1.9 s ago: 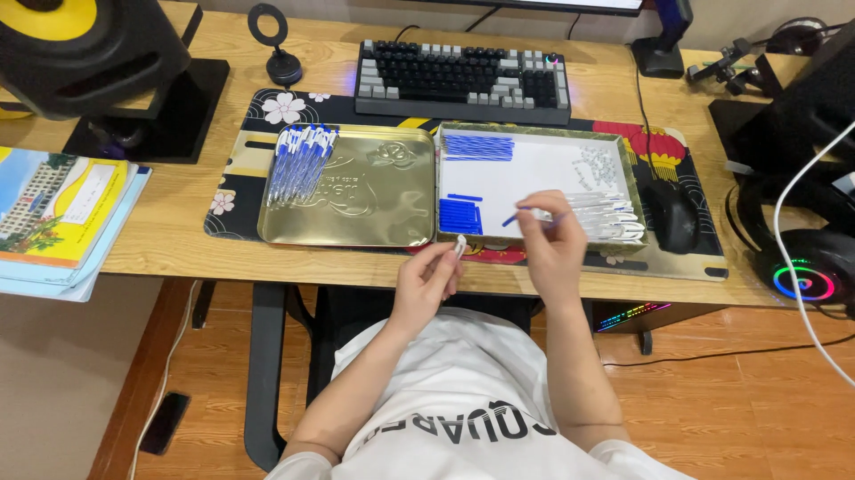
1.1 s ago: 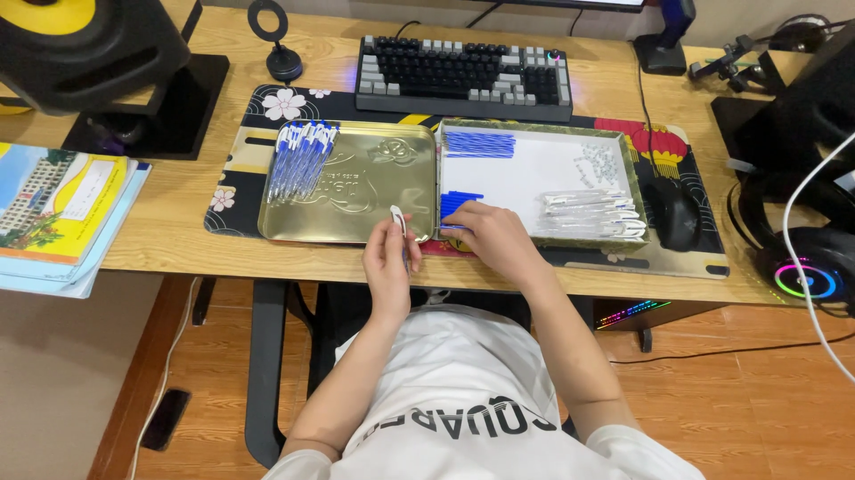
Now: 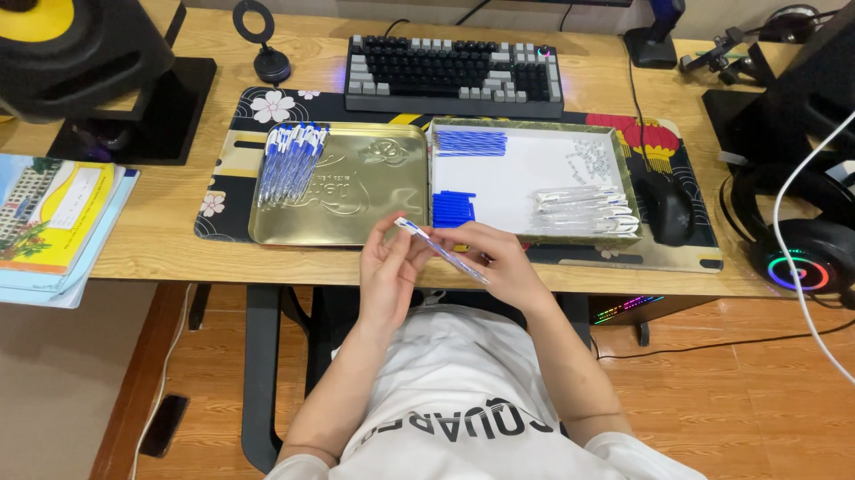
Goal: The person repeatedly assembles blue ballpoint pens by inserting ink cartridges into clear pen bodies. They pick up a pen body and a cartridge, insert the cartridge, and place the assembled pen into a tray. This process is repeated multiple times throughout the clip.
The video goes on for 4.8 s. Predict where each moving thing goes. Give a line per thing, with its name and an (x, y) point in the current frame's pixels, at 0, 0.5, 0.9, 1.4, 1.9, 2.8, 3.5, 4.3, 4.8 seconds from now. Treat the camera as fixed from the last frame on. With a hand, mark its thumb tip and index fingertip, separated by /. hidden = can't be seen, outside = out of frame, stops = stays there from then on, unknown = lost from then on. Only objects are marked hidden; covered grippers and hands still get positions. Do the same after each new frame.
blue ink cartridge: (481, 222) (495, 220) (520, 188) (536, 186) (510, 186) (524, 142) (570, 110) hidden hidden
clear pen body with white clip: (441, 251) (462, 209) (487, 174) (530, 149) (505, 153) (513, 134) (557, 89) hidden hidden
blue ink cartridge: hidden hidden (460, 229) (466, 210) (462, 217) (440, 192) (443, 193) (452, 141) (458, 138)
left hand: (406, 233)/(404, 215) (452, 247)/(453, 239) (453, 249)/(456, 243) (450, 247)/(454, 243) (450, 246)/(454, 242) (429, 239)/(442, 238) (434, 240)/(445, 240) stops
right hand: (444, 255)/(432, 233) (456, 223)/(450, 211) (479, 183)/(470, 173) (506, 177)/(495, 180) (472, 184)/(480, 178) (518, 163)/(523, 160) (553, 117)/(559, 134) (474, 152)/(475, 144) (473, 148)/(479, 141)

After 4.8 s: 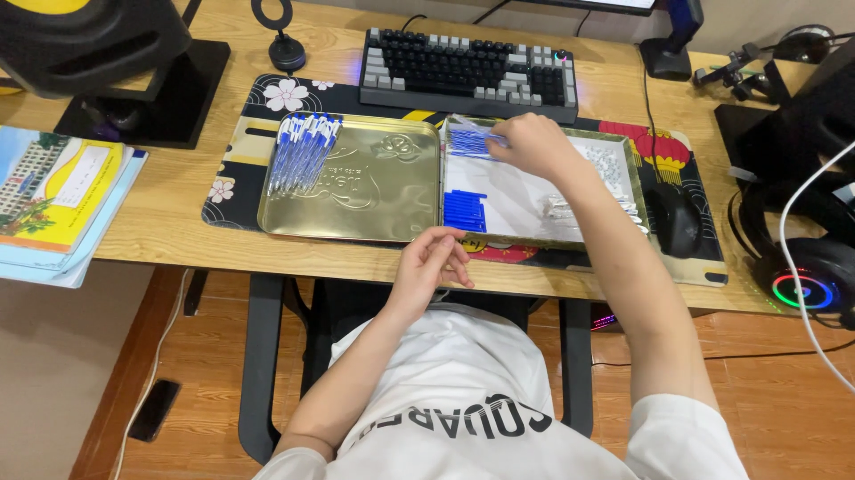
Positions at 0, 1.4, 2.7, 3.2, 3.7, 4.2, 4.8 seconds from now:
blue ink cartridge: hidden (635, 179) (575, 241) (524, 246) (512, 252) (496, 268) (512, 246)
clear pen body with white clip: hidden hidden (444, 236) (448, 256) (450, 247) (452, 254) (459, 246)
blue pen plunger: hidden hidden hidden (445, 236) (446, 213) (440, 212) (452, 232)
left hand: (449, 239)/(463, 235) (361, 168)/(371, 155) (451, 245)/(464, 234) (481, 264)/(483, 253) (447, 234)/(469, 224) (454, 236)/(458, 212) (472, 249)/(470, 228)
right hand: (489, 147)/(495, 141) (615, 183)/(609, 189) (584, 221)/(537, 234) (532, 230)/(505, 257) (495, 241)/(473, 243) (473, 252)/(462, 246) (491, 241)/(481, 239)

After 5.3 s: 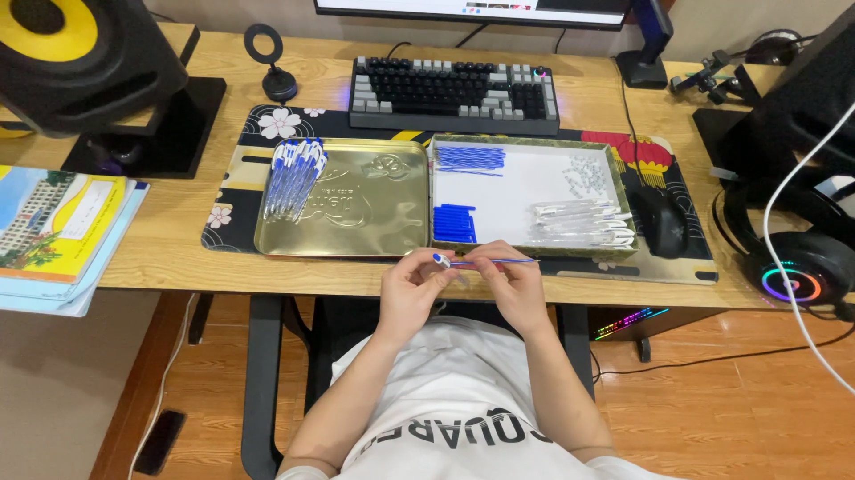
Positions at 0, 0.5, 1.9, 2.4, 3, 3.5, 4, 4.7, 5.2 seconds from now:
blue ink cartridge: (494, 261) (530, 250) (574, 226) (459, 244) (466, 236) (487, 241) (511, 246) (664, 174) (597, 211)
clear pen body with white clip: (442, 267) (455, 275) (450, 272) (449, 267) (399, 257) (448, 285) (472, 229) (622, 147) (577, 221)
blue pen plunger: (437, 257) (451, 258) (532, 222) hidden hidden hidden hidden hidden hidden
left hand: (454, 271)/(450, 255) (461, 275)/(456, 255) (459, 273)/(461, 253) (453, 271)/(456, 251) (396, 253)/(396, 226) (415, 251)/(418, 242) (454, 266)/(454, 253) stops
right hand: (476, 255)/(466, 260) (526, 242)/(492, 264) (545, 209)/(537, 207) (463, 244)/(451, 239) (449, 240)/(447, 228) (447, 285)/(431, 267) (464, 240)/(460, 232) (600, 155)/(597, 149) (590, 232)/(582, 225)

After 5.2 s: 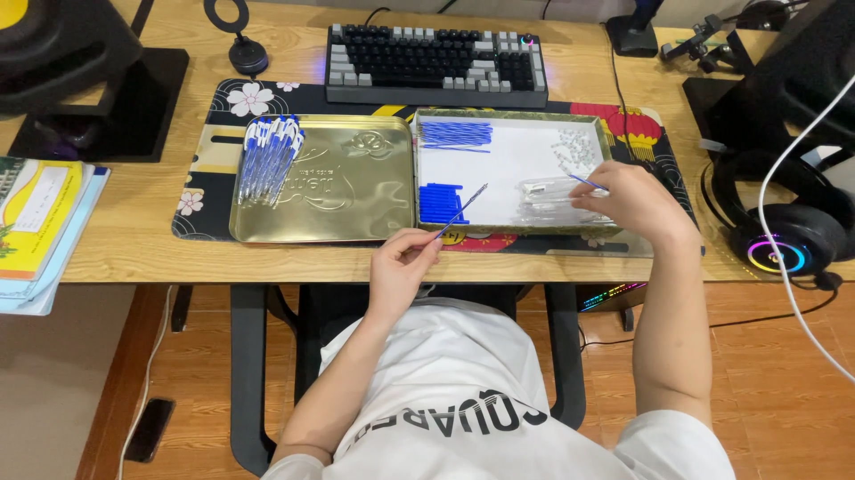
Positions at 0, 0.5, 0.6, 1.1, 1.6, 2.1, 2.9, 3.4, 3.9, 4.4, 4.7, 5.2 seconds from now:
blue ink cartridge: (588, 184) (590, 198) (591, 193) (521, 193) (563, 110) (558, 86) (449, 134) (451, 142) (401, 179) (424, 158) (435, 147) (451, 132)
blue ink cartridge: (460, 213) (459, 211) (460, 211) (457, 220) (462, 212) (455, 205) (444, 195) (432, 192) (394, 184) (438, 133) (438, 132) hidden
left hand: (439, 243)/(439, 233) (438, 244)/(438, 234) (439, 244)/(439, 234) (440, 243)/(440, 233) (436, 243)/(437, 232) (432, 240)/(435, 230) (427, 235)/(429, 226) (420, 233)/(424, 224) (402, 227)/(409, 214) (418, 234)/(435, 226) stops
right hand: (581, 205)/(572, 198) (582, 224)/(575, 211) (583, 222)/(577, 204) (478, 197)/(471, 192) (554, 134)/(565, 142) (543, 99)/(544, 108) (444, 142)/(445, 132) (445, 156)/(445, 148) (386, 183)/(384, 180) (458, 138)/(460, 131) (451, 138)/(453, 131) (448, 149)/(453, 142)

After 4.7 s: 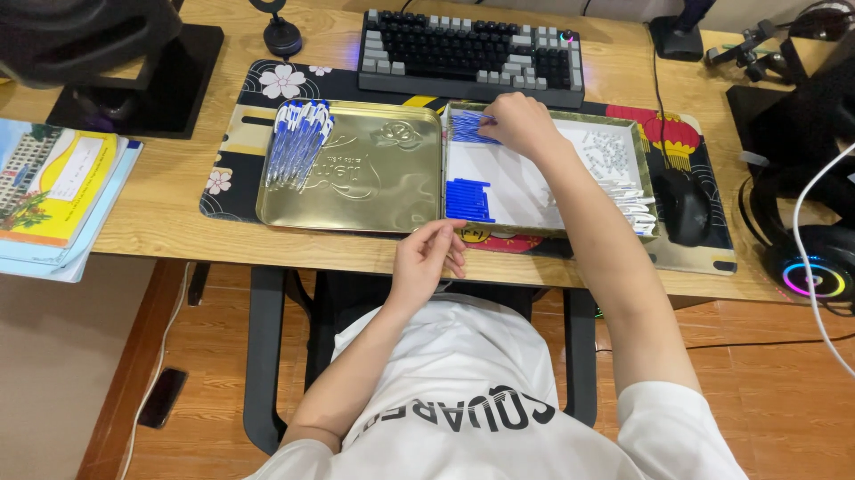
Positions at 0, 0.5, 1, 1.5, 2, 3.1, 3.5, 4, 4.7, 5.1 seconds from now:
blue ink cartridge: (469, 139) (485, 125) (522, 126) (558, 199) (533, 240) (519, 248) (500, 267) (499, 250) (511, 254) (525, 254)
clear pen body with white clip: hidden hidden hidden (395, 166) (495, 247) (460, 242) (455, 229) (455, 235) (465, 240) (469, 241)
blue pen plunger: hidden hidden hidden (427, 137) hidden (451, 209) (446, 204) (431, 197) (449, 209) (458, 222)
left hand: (448, 230)/(465, 223) (447, 226)/(464, 222) (329, 174)/(319, 160) (373, 195)/(383, 177) (489, 258)/(501, 244) (457, 233)/(466, 219) (457, 229)/(459, 214) (452, 227)/(452, 211) (463, 236)/(461, 217) (471, 245)/(468, 228)
right hand: (484, 131)/(485, 124) (480, 142)/(485, 135) (519, 136)/(499, 144) (541, 210)/(515, 208) (494, 241)/(492, 227) (499, 238)/(476, 244) (474, 243)/(465, 234) (476, 235)/(466, 227) (485, 237)/(474, 233) (493, 240)/(480, 238)

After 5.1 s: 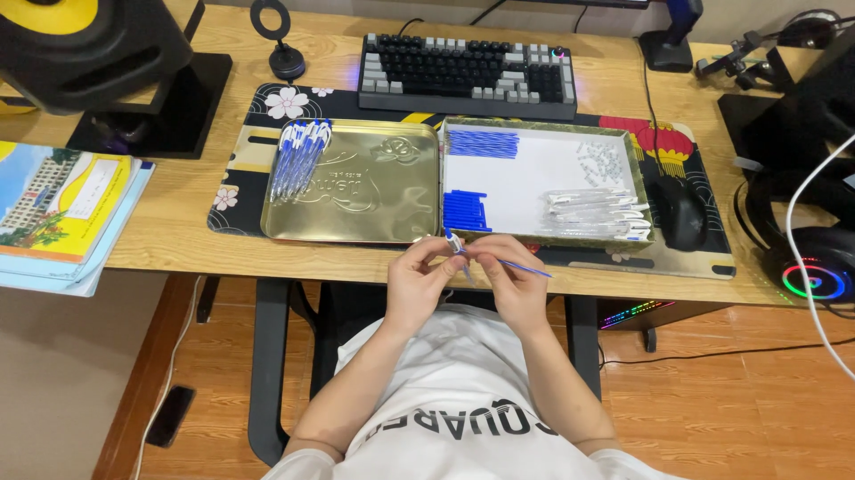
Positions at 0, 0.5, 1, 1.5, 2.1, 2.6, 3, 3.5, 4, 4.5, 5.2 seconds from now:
blue ink cartridge: (512, 264) (549, 245) (543, 263) (510, 224) (457, 224) (479, 222) (490, 270) (498, 231) (541, 197) (662, 157) (622, 179)
clear pen body with white clip: (460, 253) (455, 264) (469, 266) (444, 243) (413, 231) (411, 246) (432, 250) (464, 214) (489, 169) (589, 142) (588, 199)
blue pen plunger: (449, 235) (462, 232) (506, 248) hidden hidden hidden hidden hidden hidden hidden hidden
left hand: (462, 257)/(458, 241) (464, 257)/(457, 239) (482, 268)/(477, 252) (444, 244)/(449, 236) (409, 229)/(417, 225) (405, 230)/(387, 195) (409, 229)/(407, 211) (434, 236)/(437, 232) (456, 249)/(456, 236) stops
right hand: (480, 251)/(468, 250) (538, 236)/(500, 264) (517, 239)/(508, 239) (485, 210)/(483, 207) (444, 232)/(445, 225) (463, 207)/(462, 216) (446, 257)/(432, 232) (462, 222)/(457, 217) (484, 176)/(482, 169) (599, 164)/(602, 155) (599, 189)/(597, 180)

